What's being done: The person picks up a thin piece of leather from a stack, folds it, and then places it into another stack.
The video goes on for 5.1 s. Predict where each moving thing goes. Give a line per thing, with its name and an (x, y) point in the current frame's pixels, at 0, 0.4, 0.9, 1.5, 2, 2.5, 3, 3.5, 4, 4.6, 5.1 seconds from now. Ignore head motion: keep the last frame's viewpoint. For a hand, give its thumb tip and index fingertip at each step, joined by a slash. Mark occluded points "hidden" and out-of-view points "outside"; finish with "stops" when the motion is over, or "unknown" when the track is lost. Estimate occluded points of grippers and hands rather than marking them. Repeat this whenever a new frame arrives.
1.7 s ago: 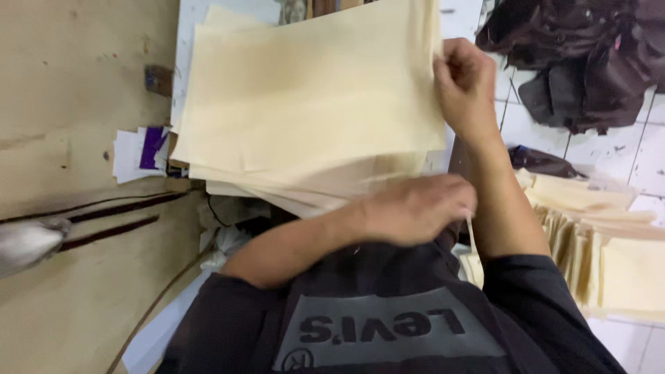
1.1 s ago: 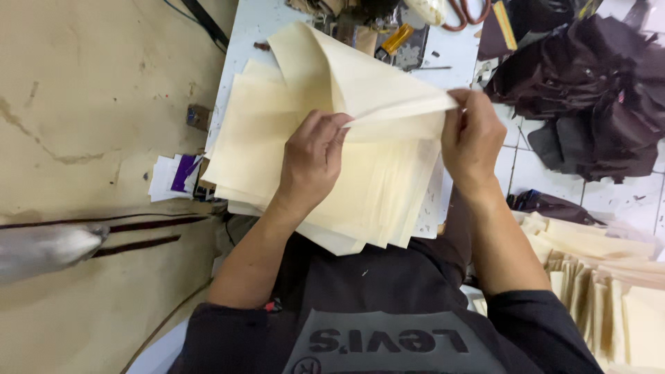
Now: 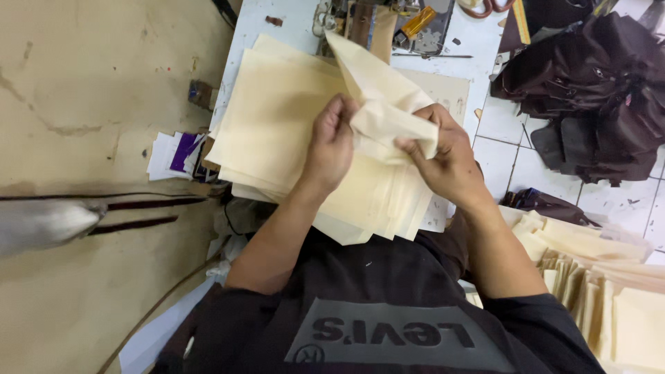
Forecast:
cream fabric pouch: (379, 104) (388, 115) (385, 121) (389, 133) (397, 146) (405, 153) (409, 146) (413, 146) (407, 144) (371, 95) (401, 140)
left hand: (351, 105)/(355, 116) (349, 106)/(361, 106) (351, 104)/(360, 113) (376, 109)/(372, 107) (365, 135)/(374, 113) (387, 144)/(389, 126) (390, 128)/(396, 117) (409, 149)/(411, 126) (402, 137)/(407, 116) (367, 109)/(356, 75) (387, 170)/(371, 106)
right hand: (400, 142)/(400, 137) (408, 164)/(405, 149) (390, 174)/(399, 153) (401, 160)/(458, 83) (429, 124)/(418, 111) (426, 133)/(414, 129) (415, 152)/(413, 135) (418, 112)/(418, 109) (409, 103)/(412, 107) (402, 119)/(434, 80) (438, 105)/(430, 102)

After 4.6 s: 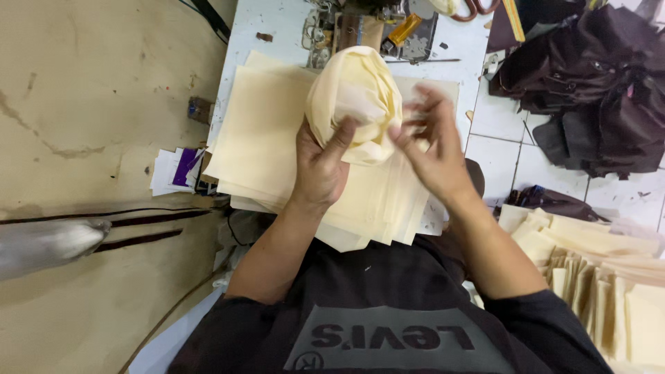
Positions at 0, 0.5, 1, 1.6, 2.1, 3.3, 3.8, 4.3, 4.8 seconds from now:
cream fabric pouch: (355, 104) (390, 146) (385, 154) (384, 152) (379, 153) (381, 160) (376, 163) (339, 130) (344, 149)
left hand: (352, 118)/(340, 86) (377, 176)/(359, 114) (379, 159)/(379, 150) (366, 147)/(366, 134) (365, 146)/(364, 131) (391, 159)/(395, 154) (383, 162)/(389, 151) (348, 144)/(355, 133) (300, 166)/(304, 131)
right hand: (388, 125)/(419, 85) (424, 110)/(417, 107) (416, 126)/(414, 132) (410, 139)/(410, 132) (395, 156)/(388, 145) (384, 116)/(380, 133) (367, 120)/(369, 137) (421, 102)/(408, 102) (448, 127)/(430, 134)

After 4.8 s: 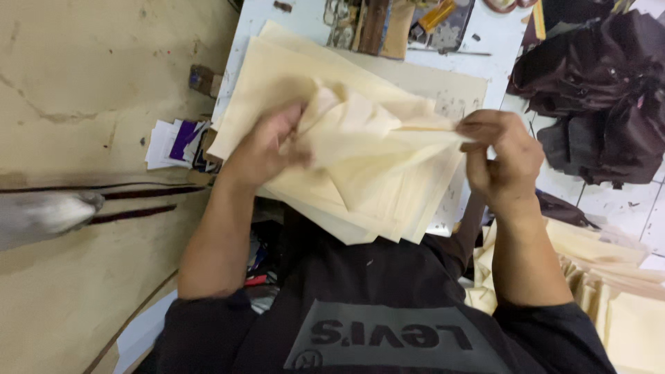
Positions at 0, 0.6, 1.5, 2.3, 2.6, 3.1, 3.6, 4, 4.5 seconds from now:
cream fabric pouch: (369, 143) (372, 162) (357, 158) (361, 143) (358, 143) (396, 160) (382, 116) (383, 139) (390, 144)
left hand: (320, 158)/(327, 119) (283, 162)/(281, 153) (299, 130)/(290, 121) (278, 96)/(285, 110) (269, 102)/(275, 116) (250, 133)/(257, 123) (287, 91)/(283, 67) (371, 105)/(324, 38) (463, 48)/(443, 59)
right hand: (483, 130)/(464, 136) (489, 172)/(486, 157) (415, 136)/(408, 133) (476, 134)/(473, 146) (475, 142)/(475, 150) (610, 126)/(582, 145) (477, 103)/(467, 79) (430, 139)/(461, 138) (470, 163)/(473, 175)

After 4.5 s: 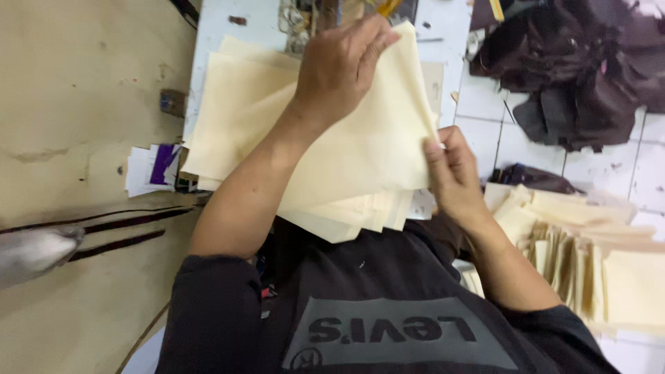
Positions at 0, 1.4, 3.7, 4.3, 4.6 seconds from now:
cream fabric pouch: (348, 135) (339, 118) outside outside hidden
left hand: (393, 33)/(380, 46) (300, 163)/(272, 128) (417, 171)/(419, 136) (383, 137)/(377, 125) (400, 131)/(402, 127)
right hand: (429, 142)/(434, 153) (407, 138)/(430, 99) outside (560, 218)/(577, 204) (463, 157)/(479, 130)

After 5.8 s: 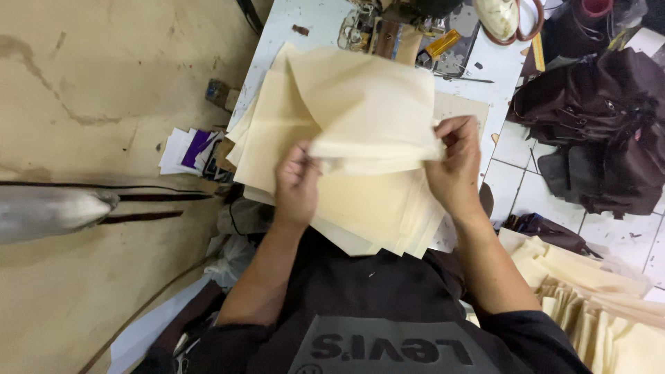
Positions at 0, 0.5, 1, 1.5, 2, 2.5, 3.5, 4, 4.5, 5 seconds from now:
cream fabric pouch: (366, 112) (386, 146) (399, 142) (382, 170) (400, 153) (401, 151) (396, 162) (391, 161) (391, 157) (389, 167)
left hand: (314, 154)/(319, 153) (340, 173)/(343, 181) (368, 163)/(369, 161) (365, 186)/(367, 178) (367, 182)/(354, 173) (365, 171)/(362, 151) (373, 149)/(374, 137) (386, 153)/(391, 133) (386, 164)/(388, 148) (396, 177)/(401, 158)
right hand: (422, 143)/(444, 136) (450, 149)/(434, 142) (462, 138)/(451, 155) (421, 146)/(408, 159) (454, 130)/(438, 138) (453, 142)/(450, 145) (433, 150)/(422, 139) (412, 132)/(411, 142) (433, 129)/(429, 140) (409, 126)/(404, 126)

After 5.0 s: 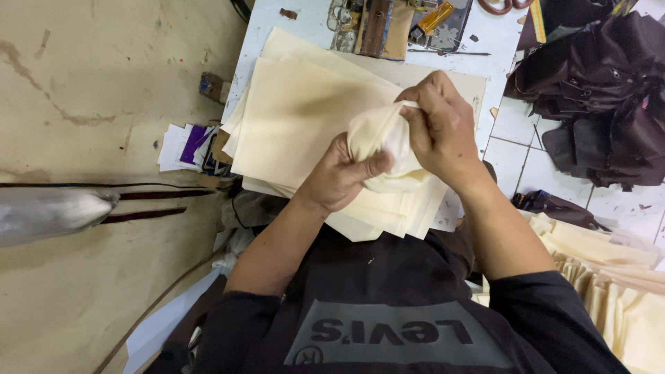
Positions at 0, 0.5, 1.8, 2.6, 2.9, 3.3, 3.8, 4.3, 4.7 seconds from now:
cream fabric pouch: (387, 148) (381, 132) (386, 126) (386, 136) (371, 131) (387, 138) (387, 144) (385, 146) (398, 155)
left hand: (393, 155)/(396, 135) (381, 144)/(379, 123) (383, 134)/(388, 112) (394, 152)/(384, 125) (376, 139)/(372, 122) (359, 125)/(365, 110) (385, 134)/(388, 117) (388, 145)/(389, 119) (403, 163)/(406, 144)
right hand: (403, 103)/(398, 102) (399, 140)/(400, 137) (420, 135)/(415, 140) (417, 118)/(426, 120) (409, 131)/(414, 133) (445, 90)/(439, 102) (409, 128)/(407, 127) (406, 130)/(407, 129) (427, 96)/(418, 106)

